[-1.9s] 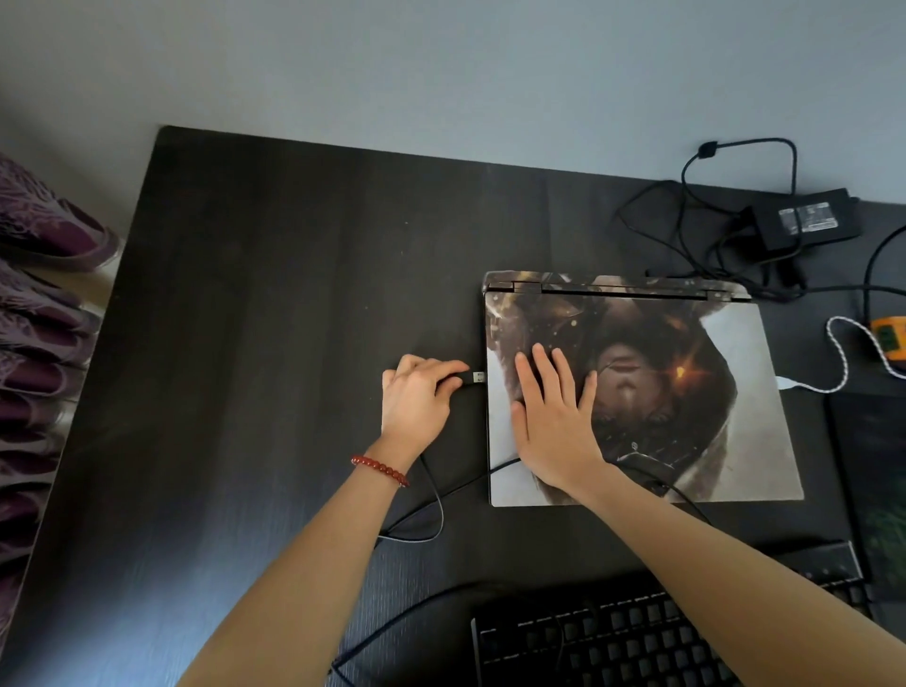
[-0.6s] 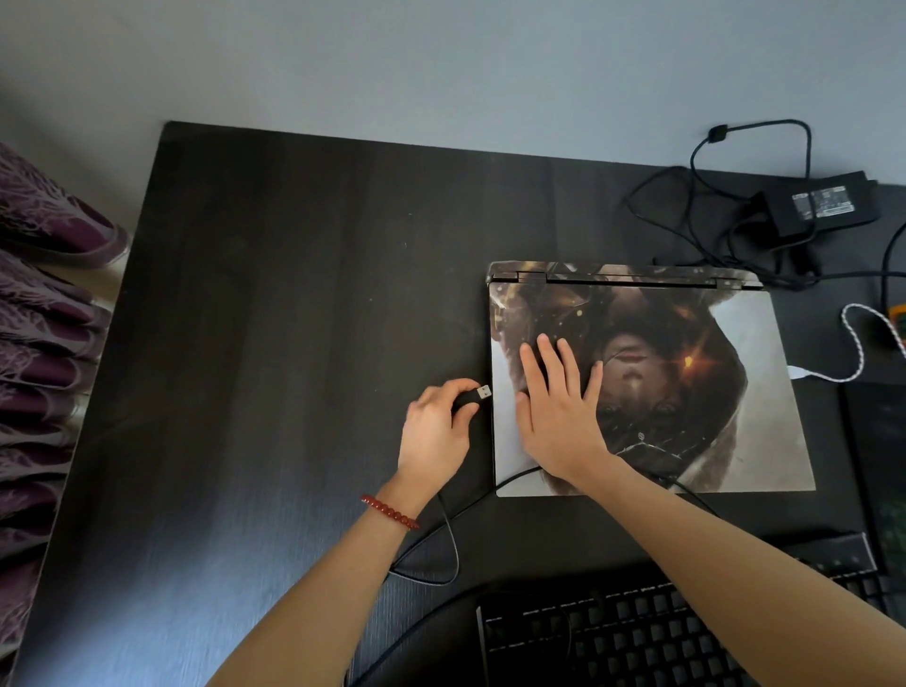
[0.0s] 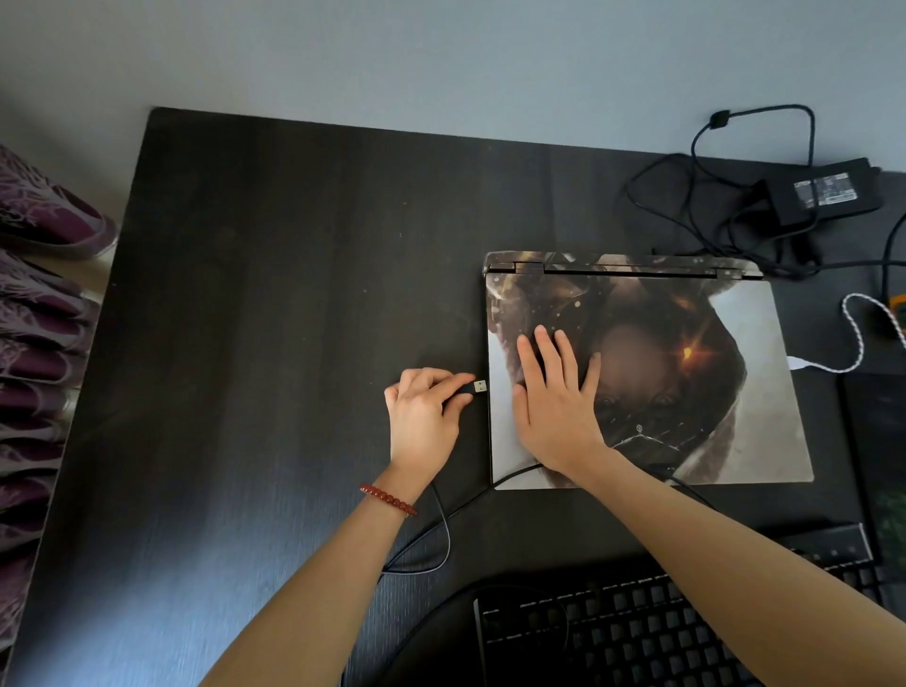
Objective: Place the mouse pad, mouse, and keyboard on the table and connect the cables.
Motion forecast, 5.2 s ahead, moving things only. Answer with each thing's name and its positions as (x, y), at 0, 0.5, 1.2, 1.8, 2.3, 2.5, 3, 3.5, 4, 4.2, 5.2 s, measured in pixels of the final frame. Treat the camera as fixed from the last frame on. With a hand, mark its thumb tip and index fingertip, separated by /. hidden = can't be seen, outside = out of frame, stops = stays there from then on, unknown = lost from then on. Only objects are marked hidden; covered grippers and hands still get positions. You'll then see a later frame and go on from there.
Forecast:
black USB keyboard cable: (442, 517) (443, 519) (434, 534) (440, 538) (448, 531) (448, 532) (442, 533) (422, 543) stops
left hand: (463, 392)/(466, 373) (462, 395)/(467, 375) (468, 415)/(479, 400) (475, 435)/(483, 414) (477, 423)/(485, 403) (474, 419)/(481, 398) (460, 384)/(468, 367) (465, 380)/(473, 359) (467, 386)/(468, 365) (466, 386)/(465, 369) (468, 394)/(472, 363)

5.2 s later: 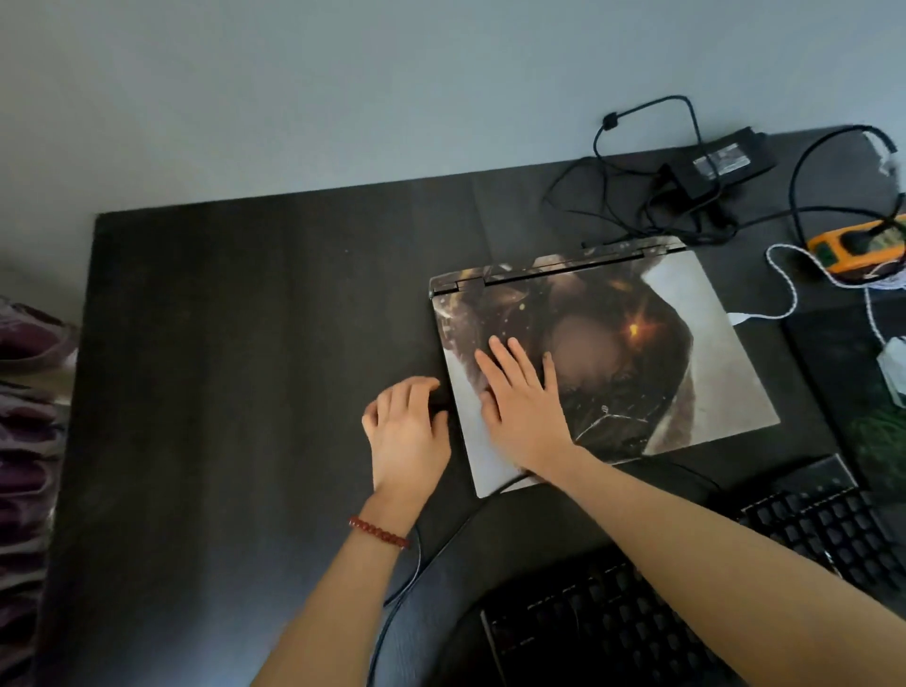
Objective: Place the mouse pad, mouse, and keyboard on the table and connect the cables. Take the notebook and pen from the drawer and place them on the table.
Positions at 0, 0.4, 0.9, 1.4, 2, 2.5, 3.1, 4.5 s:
black USB keyboard cable: (416, 574) (423, 599) (423, 599) (430, 615) (380, 499) (380, 499) (380, 499) hidden
black keyboard: (687, 602) (687, 602) (702, 598) (669, 629) (690, 632) (675, 608) (695, 624) hidden
left hand: (437, 414)/(435, 383) (512, 608)/(483, 577) (533, 678)/(517, 658) (372, 578)/(345, 539) (515, 633)/(453, 596) (562, 649)/(461, 617) (752, 651)/(694, 574) unknown
right hand: (486, 392)/(479, 353) (747, 502)/(741, 464) (799, 537)/(801, 504) (789, 589)/(781, 557) (795, 575)/(797, 526) (787, 555)/(818, 510) outside unknown

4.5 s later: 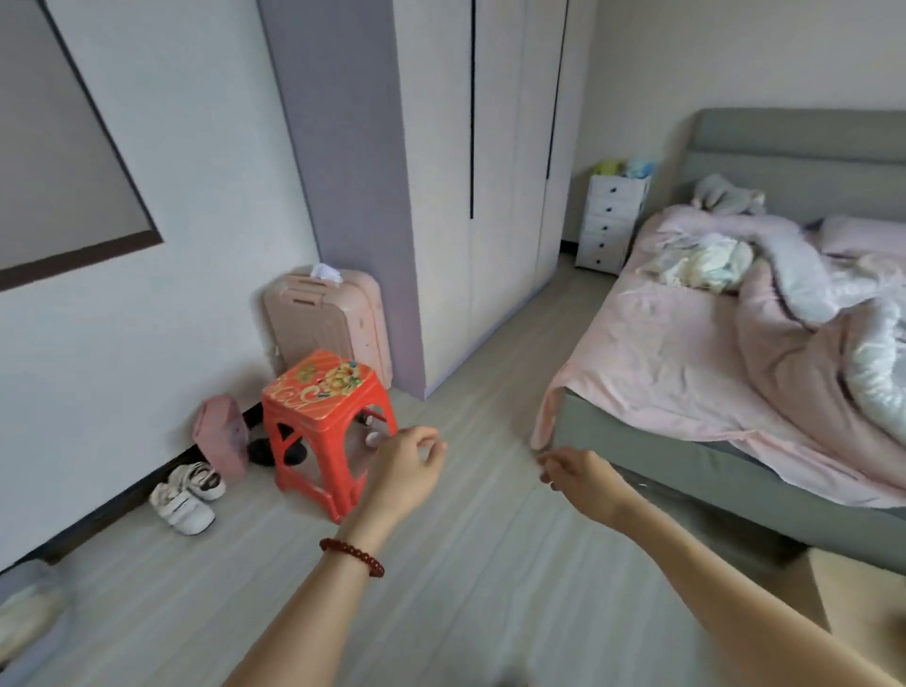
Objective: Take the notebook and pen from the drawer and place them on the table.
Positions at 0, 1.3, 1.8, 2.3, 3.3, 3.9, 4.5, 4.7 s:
left hand: (441, 443)/(439, 438) (541, 193)/(543, 196) (569, 169)/(569, 172) (593, 157)/(594, 159) (614, 191)/(612, 193) (600, 189)/(599, 191) (606, 200)/(594, 196) (605, 199)/(592, 195)
right hand: (550, 462)/(534, 465) (574, 201)/(569, 206) (597, 172)/(592, 176) (617, 162)/(614, 165) (632, 186)/(634, 179) (621, 195)/(620, 195) (619, 201)/(631, 200) (619, 201)/(630, 199)

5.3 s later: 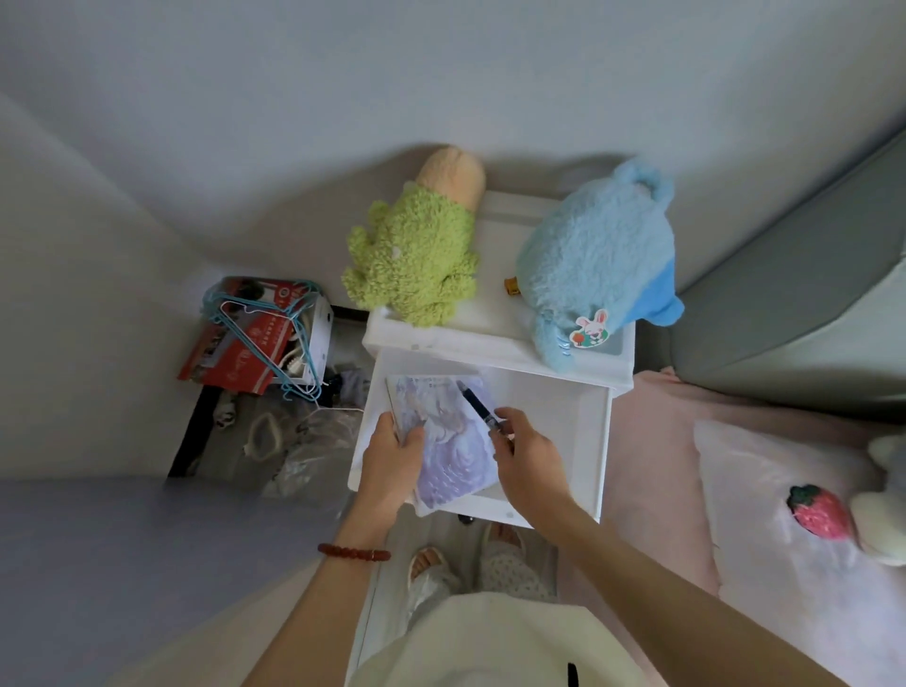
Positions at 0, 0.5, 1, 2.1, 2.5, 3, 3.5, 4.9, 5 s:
white drawer with black knob: (484, 442) (484, 442) (484, 442) (489, 387) (477, 496) hidden hidden hidden hidden
purple illustrated notebook: (446, 439) (433, 451) (377, 440) (294, 450) outside hidden hidden hidden hidden
black pen: (488, 415) (409, 444) (349, 488) (287, 517) outside hidden hidden hidden hidden
left hand: (421, 421)/(413, 417) (405, 419)/(393, 419) (352, 432)/(329, 431) (311, 486)/(288, 457) outside unknown
right hand: (500, 432)/(496, 412) (433, 458)/(412, 441) (479, 475)/(460, 458) (510, 404)/(484, 382) (335, 668)/(291, 610) outside unknown

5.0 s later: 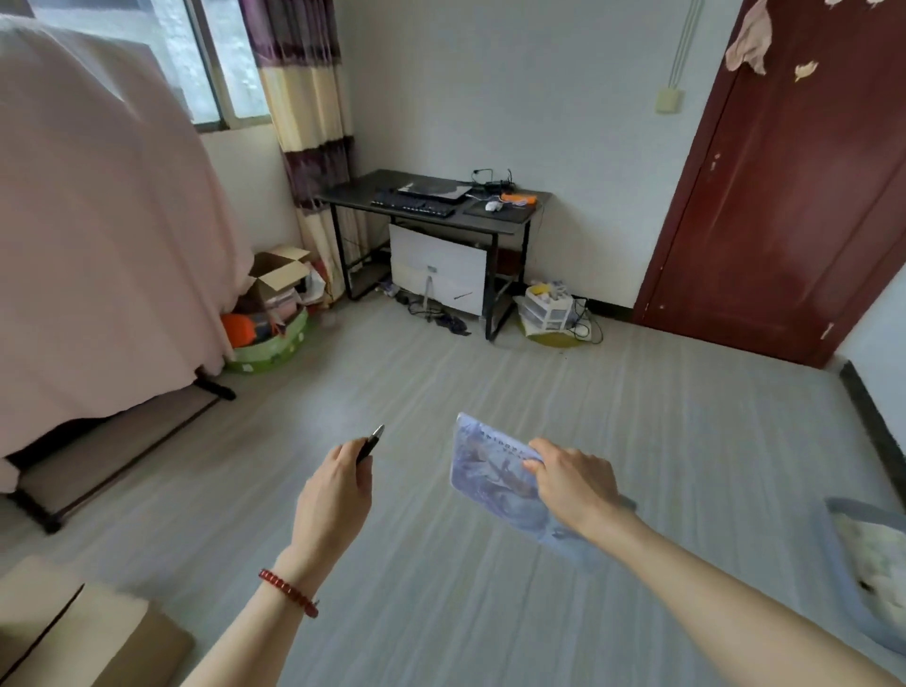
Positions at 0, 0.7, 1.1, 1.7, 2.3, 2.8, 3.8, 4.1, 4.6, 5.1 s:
black USB keyboard cable: hidden (383, 190) (383, 190) (383, 190) (383, 190) (380, 192) (369, 195) stops
purple illustrated notebook: (515, 486) (384, 255) (347, 201) (334, 168) (347, 175) (355, 164) (356, 170) (357, 178) (351, 182) (340, 188)
black pen: (367, 448) (350, 243) (325, 208) (315, 169) (327, 177) (338, 169) (339, 175) (341, 183) (334, 187) (323, 194)
left hand: (364, 454)/(366, 445) (369, 251)/(366, 243) (339, 215)/(336, 210) (321, 169)/(321, 172) (333, 178)/(332, 180) (343, 170)/(344, 170) (345, 176)/(345, 175) (346, 183)/(346, 184) (339, 186)/(339, 189) (329, 190)/(325, 196)
right hand: (527, 453)/(535, 453) (387, 251)/(389, 255) (355, 204)/(353, 202) (356, 176)/(357, 169) (378, 190)/(380, 181) (380, 190)/(382, 193) (370, 192)/(374, 197) stops

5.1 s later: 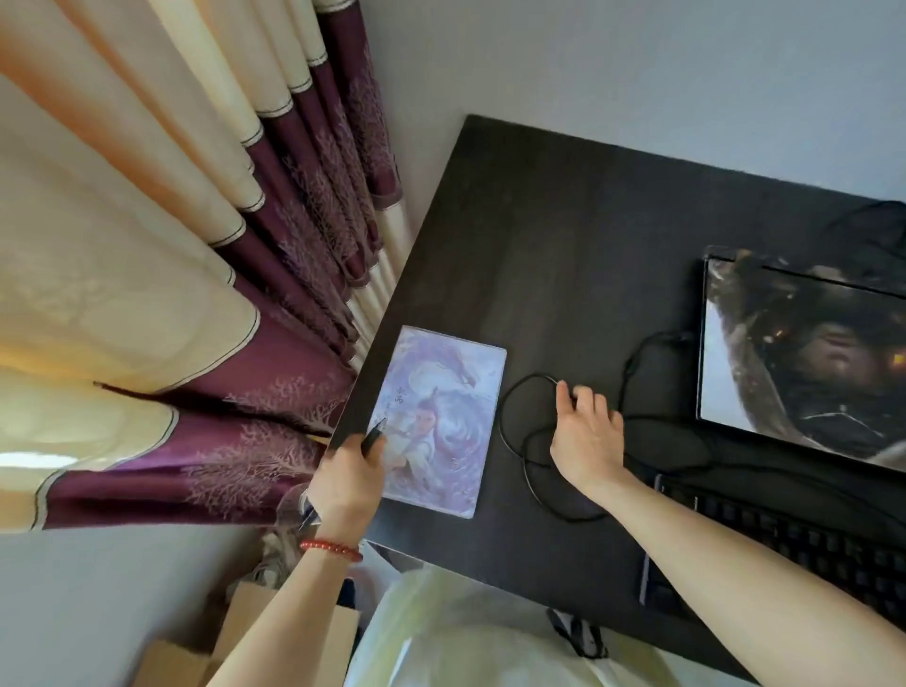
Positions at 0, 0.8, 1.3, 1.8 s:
black USB keyboard cable: (559, 446) (601, 425) stops
purple illustrated notebook: (433, 421) (424, 437) (412, 446) (412, 446)
black pen: (361, 453) (502, 436) (487, 475) (467, 479)
left hand: (380, 432)/(362, 439) (468, 448)/(461, 417) (451, 492)/(436, 423) (429, 507)/(421, 433)
right hand: (561, 428)/(565, 376) (521, 415)/(513, 421) (499, 427)/(500, 418) (469, 476)/(466, 441)

